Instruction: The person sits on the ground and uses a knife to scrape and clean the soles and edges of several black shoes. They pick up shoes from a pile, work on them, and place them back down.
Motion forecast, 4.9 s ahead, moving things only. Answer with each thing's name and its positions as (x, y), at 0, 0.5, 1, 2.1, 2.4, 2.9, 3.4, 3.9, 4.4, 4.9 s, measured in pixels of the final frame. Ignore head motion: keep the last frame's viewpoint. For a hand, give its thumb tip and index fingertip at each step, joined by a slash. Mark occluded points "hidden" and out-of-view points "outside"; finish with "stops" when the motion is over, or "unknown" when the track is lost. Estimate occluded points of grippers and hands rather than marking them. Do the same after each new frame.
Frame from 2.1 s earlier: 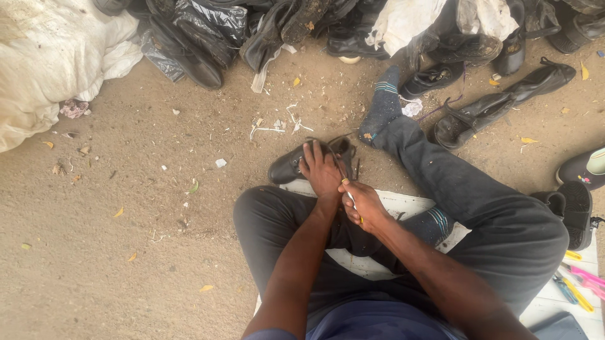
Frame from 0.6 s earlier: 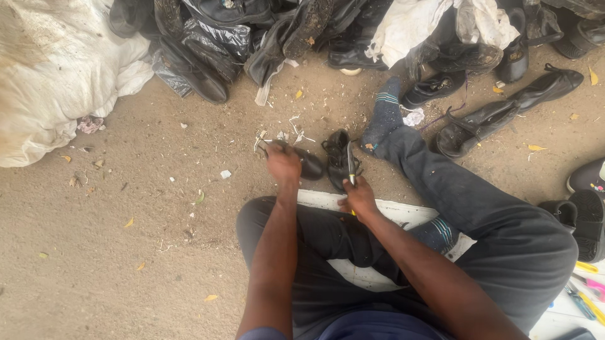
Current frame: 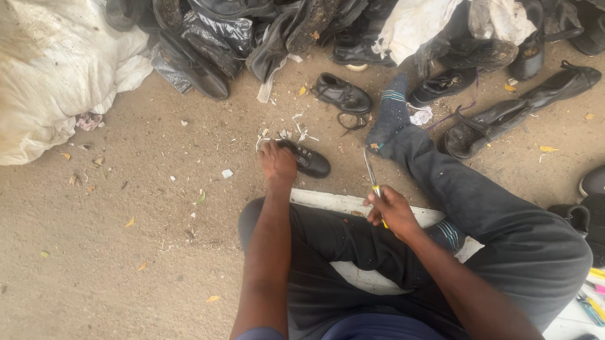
knife with yellow and black handle: (374, 183) (382, 194) (381, 198) (363, 184) (375, 191) (359, 183) (357, 191) (360, 194) (381, 190) (377, 199)
small black lace-up shoe: (304, 159) (350, 158) (350, 154) (350, 153) (347, 152) (348, 150) (348, 150) (355, 152) (367, 161) (368, 160)
left hand: (295, 161)/(285, 161) (343, 180)/(338, 162) (347, 177)/(342, 168) (344, 175)/(342, 173) (339, 170)/(337, 165) (342, 170)/(340, 166) (344, 172)/(342, 167) (356, 175)/(351, 178) (374, 174)/(374, 172) (369, 173)/(371, 171)
right hand: (372, 193)/(371, 197) (385, 211)/(388, 206) (388, 214)/(392, 202) (371, 206)/(373, 187) (383, 214)/(385, 198) (365, 200)/(367, 187) (359, 197)/(360, 199) (360, 203)/(357, 207) (377, 197)/(380, 195) (373, 212)/(375, 206)

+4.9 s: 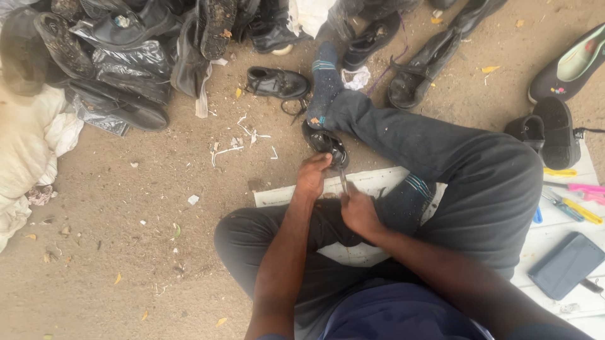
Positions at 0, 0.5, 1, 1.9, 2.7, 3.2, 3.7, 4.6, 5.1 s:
knife with yellow and black handle: (343, 181) (339, 189) (343, 179) (345, 183) (340, 185) (337, 197) (340, 198) (339, 161) (337, 193)
small black lace-up shoe: (325, 144) (324, 150) (337, 148) (312, 166) (316, 161) (315, 162) (317, 159) (313, 147) (310, 147)
left hand: (329, 157)/(332, 154) (321, 173)/(329, 166) (339, 155)/(337, 152) (333, 151)/(328, 151) (321, 153)/(318, 148) (317, 152)/(318, 150) (318, 143)/(317, 144) (310, 136)/(306, 139) (302, 136)/(306, 136)
right hand: (342, 195)/(344, 189) (338, 198)/(338, 202) (340, 187)/(339, 191) (337, 183)/(338, 184) (340, 194)/(343, 186) (343, 210)/(346, 206) (343, 207)/(348, 211) (344, 171)/(344, 170) (342, 203)/(344, 203)

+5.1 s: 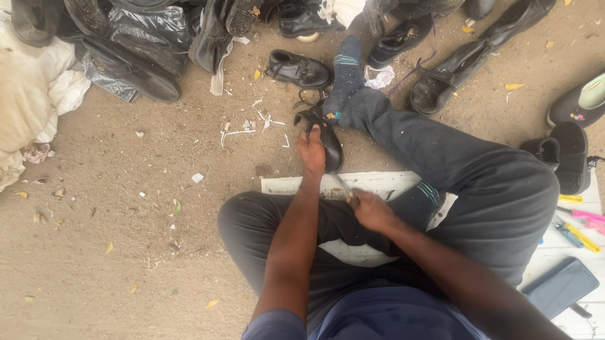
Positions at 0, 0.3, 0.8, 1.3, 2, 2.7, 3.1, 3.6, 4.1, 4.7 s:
knife with yellow and black handle: (345, 188) (338, 199) (347, 179) (338, 189) (338, 163) (320, 140) (300, 103) (316, 92) (357, 85) (338, 139)
small black lace-up shoe: (324, 139) (326, 142) (324, 142) (325, 143) (332, 148) (323, 137) (326, 145) stops
black leather shoe upper: hidden hidden hidden hidden (297, 137) (288, 136) (290, 143) (280, 146) stops
left hand: (316, 127)/(320, 128) (311, 129)/(314, 122) (306, 131)/(309, 126) (304, 131)/(312, 125) (314, 150)/(301, 145) (296, 141)/(288, 143) (296, 149)/(286, 146) (314, 138)/(297, 123) (314, 133)/(303, 124) (310, 133)/(306, 127)
right hand: (349, 198)/(350, 199) (346, 209)/(349, 205) (346, 193)/(350, 191) (333, 198)/(333, 197) (336, 178)/(338, 176) (334, 154)/(333, 135) (327, 117)/(310, 102) (332, 109)/(326, 95) (375, 110)/(378, 99) (361, 157)/(359, 150)

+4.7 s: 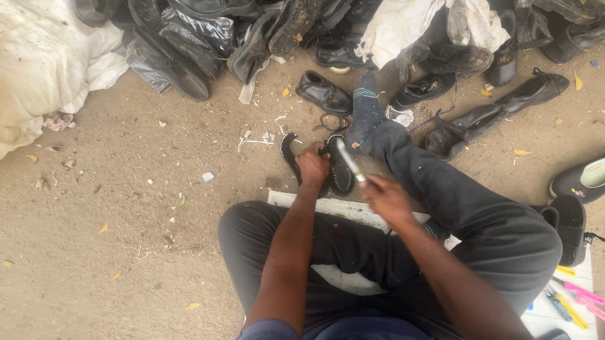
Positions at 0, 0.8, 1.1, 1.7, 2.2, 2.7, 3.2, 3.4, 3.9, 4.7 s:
knife with yellow and black handle: (353, 164) (327, 151) (341, 177) (341, 188) (359, 221) (395, 180) (384, 170) (358, 188) (361, 185) (366, 180)
small black lace-up shoe: (324, 93) (324, 93) (324, 93) (324, 93) (324, 93) (324, 93) (324, 93) (324, 93) (326, 94) (326, 146)
black leather shoe upper: (299, 161) (297, 166) (297, 165) (301, 166) (296, 186) (305, 181) (250, 145) hidden hidden hidden
left hand: (326, 153)/(323, 148) (324, 153)/(322, 148) (323, 152)/(320, 147) (319, 149)/(318, 144) (328, 159)/(319, 162) (328, 168)/(322, 167) (230, 86)/(227, 93) (334, 159)/(337, 170) (317, 105)/(315, 87) (324, 170)/(321, 162)
right hand: (372, 185)/(370, 178) (338, 168)/(337, 163) (343, 186)/(345, 178) (347, 202)/(344, 197) (368, 233)/(372, 221) (397, 201)/(402, 200) (373, 203)/(378, 191) (356, 221)/(362, 204) (462, 152)/(470, 150) (377, 198)/(376, 196)

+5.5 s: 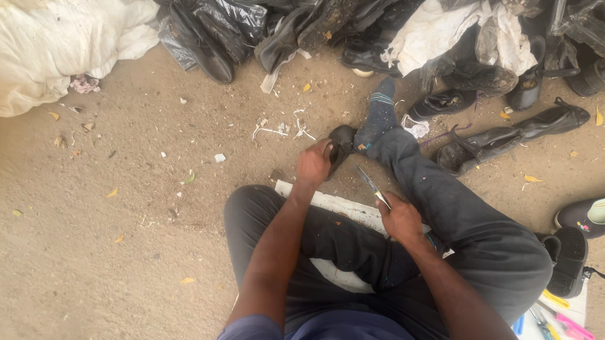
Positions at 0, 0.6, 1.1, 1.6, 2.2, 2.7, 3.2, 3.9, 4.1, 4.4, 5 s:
knife with yellow and black handle: (375, 189) (370, 183) (351, 172) (346, 171) (344, 176) (345, 177) (341, 180) (355, 192) (360, 204) (360, 197) (361, 197)
small black lace-up shoe: (338, 146) (336, 144) (337, 143) (335, 144) (333, 147) (333, 147) (331, 147) (340, 153) (342, 155) (343, 158) (349, 162)
left hand: (329, 150)/(329, 143) (327, 170)/(323, 165) (324, 169)/(322, 163) (327, 169)/(329, 166) (328, 170)/(327, 168) (328, 168)/(328, 164) (331, 170)/(329, 165) (353, 177)/(353, 175) (358, 178)/(358, 174) stops
right hand: (378, 202)/(382, 193) (376, 200)/(380, 192) (362, 189)/(364, 178) (356, 189)/(355, 173) (355, 199)/(356, 179) (350, 191)/(351, 178) (343, 189)/(341, 189) (352, 203)/(353, 203) (357, 210)/(357, 207) (356, 205)/(359, 201) (356, 204)/(362, 198)

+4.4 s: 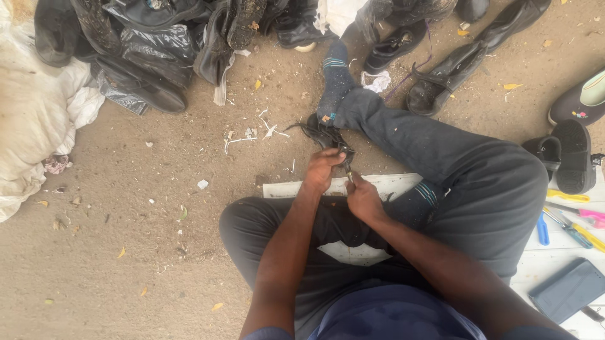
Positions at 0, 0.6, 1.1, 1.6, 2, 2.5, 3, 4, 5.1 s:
knife with yellow and black handle: (350, 175) (352, 175) (349, 174) (354, 176) (344, 168) (345, 199) (361, 179) (337, 152) (350, 173)
small black lace-up shoe: (328, 140) (335, 142) (337, 141) (341, 144) (338, 139) (320, 142) (319, 161) (317, 159) (318, 136)
left hand: (343, 156)/(344, 152) (343, 153)/(346, 150) (347, 158)/(351, 156) (353, 158)/(346, 157) (350, 144)/(346, 145) (347, 155)/(344, 150) (343, 147)/(337, 143) (327, 141)/(325, 140) (331, 141)/(316, 141)
right hand: (348, 185)/(350, 179) (348, 183)/(353, 175) (346, 182)/(351, 170) (351, 183)/(352, 180) (344, 182)/(342, 183) (349, 210)/(348, 199) (369, 194)/(371, 184) (337, 161)/(338, 159) (353, 181)/(352, 176)

